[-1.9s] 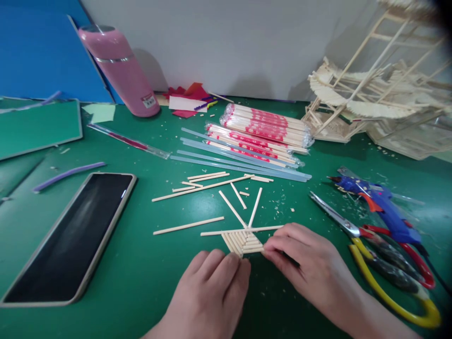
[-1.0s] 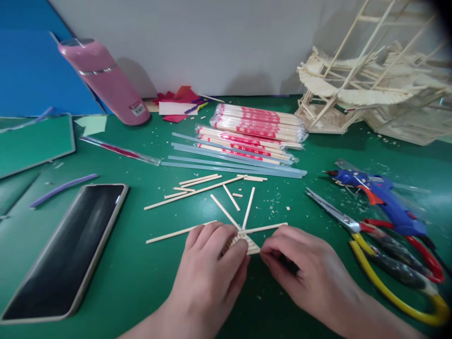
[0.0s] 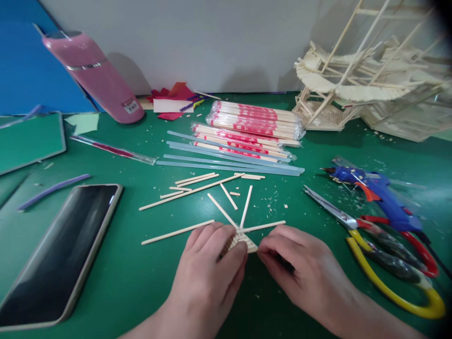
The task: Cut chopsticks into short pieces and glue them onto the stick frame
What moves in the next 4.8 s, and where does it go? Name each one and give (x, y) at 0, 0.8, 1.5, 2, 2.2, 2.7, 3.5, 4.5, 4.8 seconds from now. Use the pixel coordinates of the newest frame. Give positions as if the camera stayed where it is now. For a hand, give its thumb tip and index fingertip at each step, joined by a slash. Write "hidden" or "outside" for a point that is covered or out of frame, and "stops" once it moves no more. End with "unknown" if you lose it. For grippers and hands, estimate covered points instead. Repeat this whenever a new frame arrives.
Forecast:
short chopstick piece: (228, 196) (228, 196) (228, 196) (228, 196) (228, 196) (228, 196) (228, 196) (233, 205) (233, 196)
left hand: (240, 252)/(253, 250) (239, 252)/(251, 241) (236, 261)/(248, 237) (234, 256)/(241, 245) (235, 253)/(242, 244) (233, 256)/(243, 246) (239, 255)/(253, 243) (225, 198)/(225, 207) (217, 193)/(220, 204)
right hand: (265, 252)/(260, 258) (266, 253)/(261, 259) (270, 253)/(264, 259) (271, 253)/(266, 256) (267, 251)/(262, 257) (253, 259)/(247, 266) (330, 233)/(324, 224) (326, 251)/(319, 241) (326, 251)/(319, 239)

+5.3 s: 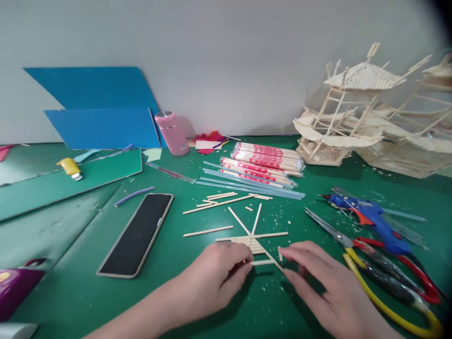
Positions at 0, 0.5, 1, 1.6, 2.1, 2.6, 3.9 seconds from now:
long wooden chopstick: (208, 231) (208, 231) (208, 231) (208, 231) (221, 219) (261, 261) (291, 244)
short chopstick piece: (261, 263) (253, 257) (257, 249) (240, 203) stops
left hand: (248, 263)/(254, 277) (242, 261)/(252, 265) (241, 248)/(249, 255) (224, 214)/(223, 216) (214, 223)/(214, 228) (248, 267)/(258, 272) (249, 277)/(258, 265)
right hand: (291, 273)/(279, 255) (267, 261)/(257, 258) (272, 253)/(261, 247) (284, 245)/(275, 242) (285, 244)/(275, 241) (270, 269)/(259, 262) (298, 245)/(288, 247)

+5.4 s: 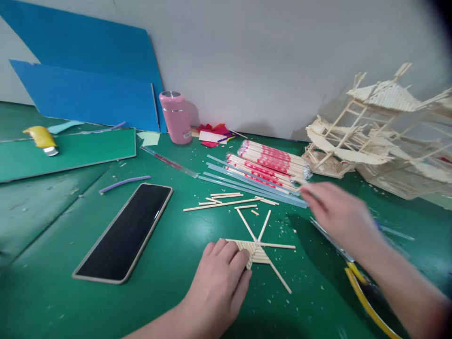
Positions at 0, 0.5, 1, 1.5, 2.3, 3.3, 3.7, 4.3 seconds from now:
long wooden chopstick: (308, 188) (278, 245) (268, 269) (267, 265) (276, 265) (267, 264) (267, 264) (271, 263)
tiny chopstick offcut: (299, 189) (283, 211) stops
left hand: (247, 269)/(253, 265) (246, 266)/(252, 261) (246, 267)/(256, 262) (248, 266)/(255, 261) (253, 261)/(255, 265) (250, 264)/(255, 261) (249, 264)/(255, 262) (258, 265)/(258, 271)
right hand: (309, 197)/(303, 191) (292, 251)/(277, 245) (281, 273)/(273, 270) (279, 270)/(274, 273) (279, 268)/(275, 267) (281, 267)/(278, 274) (280, 266)/(276, 273) (279, 265)/(274, 269)

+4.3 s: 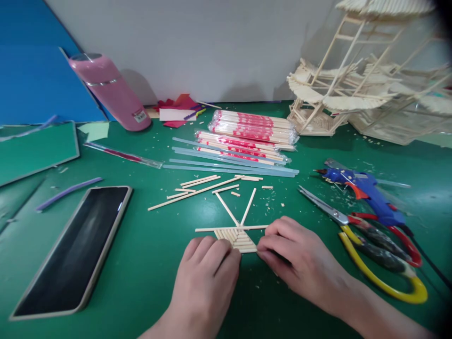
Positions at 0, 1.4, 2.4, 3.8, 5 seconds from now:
left hand: (237, 258)/(241, 262) (237, 259)/(242, 262) (236, 259)/(242, 264) (232, 257)/(231, 267) (234, 258)/(241, 259)

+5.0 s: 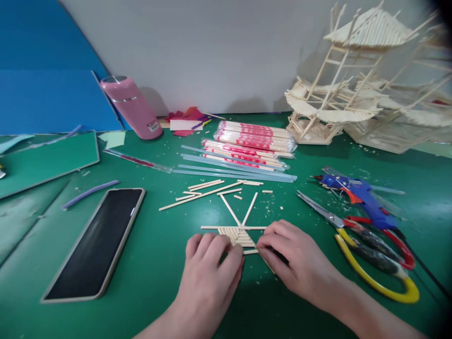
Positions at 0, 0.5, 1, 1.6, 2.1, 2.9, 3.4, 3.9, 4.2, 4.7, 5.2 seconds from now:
long wooden chopstick: (253, 251) (258, 250) (255, 251) (253, 249) (251, 247) (253, 245) stops
left hand: (236, 253)/(242, 256) (235, 254)/(239, 255) (231, 256)/(237, 260) (232, 263)/(242, 266) (233, 263)/(242, 262) (240, 265)/(248, 249) (240, 261)/(246, 249) (242, 263)/(248, 248) (242, 263)/(247, 249) stops
right hand: (263, 250)/(258, 256) (275, 253)/(270, 258) (269, 250)/(270, 259) (268, 251)/(265, 259) (267, 250)/(262, 257) (267, 243)/(265, 253) (266, 241)/(261, 249) stops

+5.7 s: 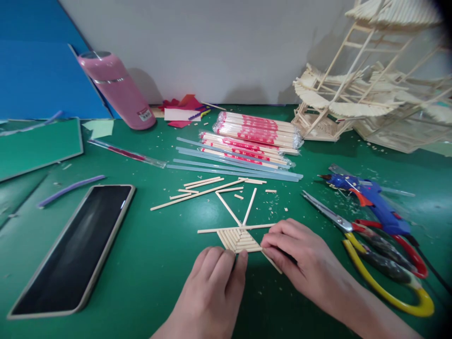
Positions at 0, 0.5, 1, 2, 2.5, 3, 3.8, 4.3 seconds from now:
long wooden chopstick: (256, 250) (254, 252) (272, 274) (290, 213) (289, 177) (285, 179) (317, 216) (324, 222)
scissors with yellow and red handles: (353, 231) (353, 231) (353, 231) (343, 228) (333, 233) (305, 250) (304, 258) (299, 256)
left hand: (242, 269)/(251, 259) (241, 277)/(246, 275) (265, 286)/(272, 281) (281, 240)/(282, 249) (279, 204)/(284, 219) (270, 205)/(272, 212) (280, 232)/(291, 249) (282, 238)/(294, 255)
right hand: (270, 247)/(264, 256) (267, 248)/(266, 257) (280, 278)/(276, 285) (388, 274)/(380, 238) (374, 282)/(351, 246) (321, 247)/(304, 238) (313, 290)/(307, 248) (303, 299)/(302, 237)

